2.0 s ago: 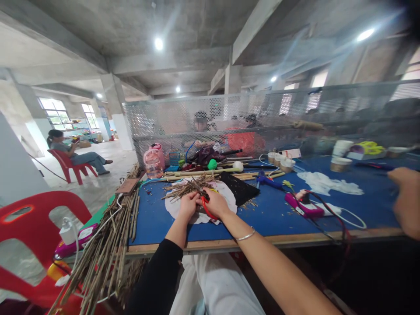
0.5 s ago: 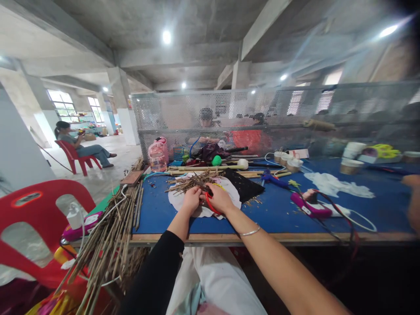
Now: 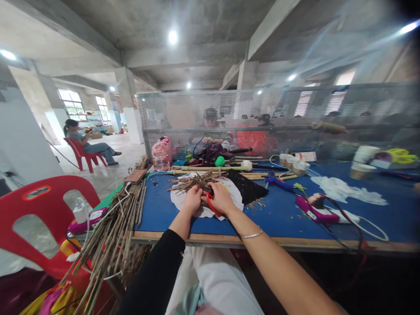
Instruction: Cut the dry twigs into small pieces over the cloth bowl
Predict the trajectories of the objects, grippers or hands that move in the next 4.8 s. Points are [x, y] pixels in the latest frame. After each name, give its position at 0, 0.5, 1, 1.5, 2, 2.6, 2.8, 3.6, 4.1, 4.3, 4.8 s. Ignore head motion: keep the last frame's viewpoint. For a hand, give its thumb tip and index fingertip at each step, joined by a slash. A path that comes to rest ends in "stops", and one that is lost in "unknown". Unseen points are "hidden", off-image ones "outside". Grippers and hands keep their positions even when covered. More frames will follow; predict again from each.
right hand: [202, 197]/[208, 184] [203, 197]/[208, 184] [202, 195]/[207, 190] [202, 197]/[208, 187] [202, 198]/[209, 184] [201, 197]/[208, 189] [201, 198]/[208, 187] [203, 194]/[210, 193] [201, 197]/[208, 188] [202, 198]/[207, 186] [202, 195]/[207, 190]

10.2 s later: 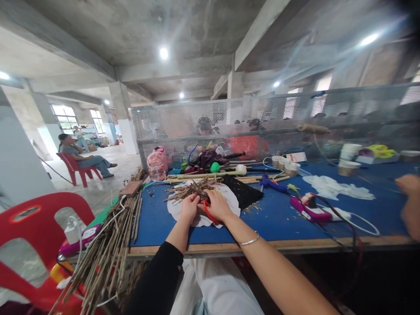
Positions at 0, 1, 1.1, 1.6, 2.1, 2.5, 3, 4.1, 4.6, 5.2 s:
right hand: [199, 205]/[204, 191] [200, 202]/[205, 200] [200, 203]/[206, 200] [200, 202]/[203, 197] [198, 207]/[203, 191] [198, 206]/[203, 198] stops

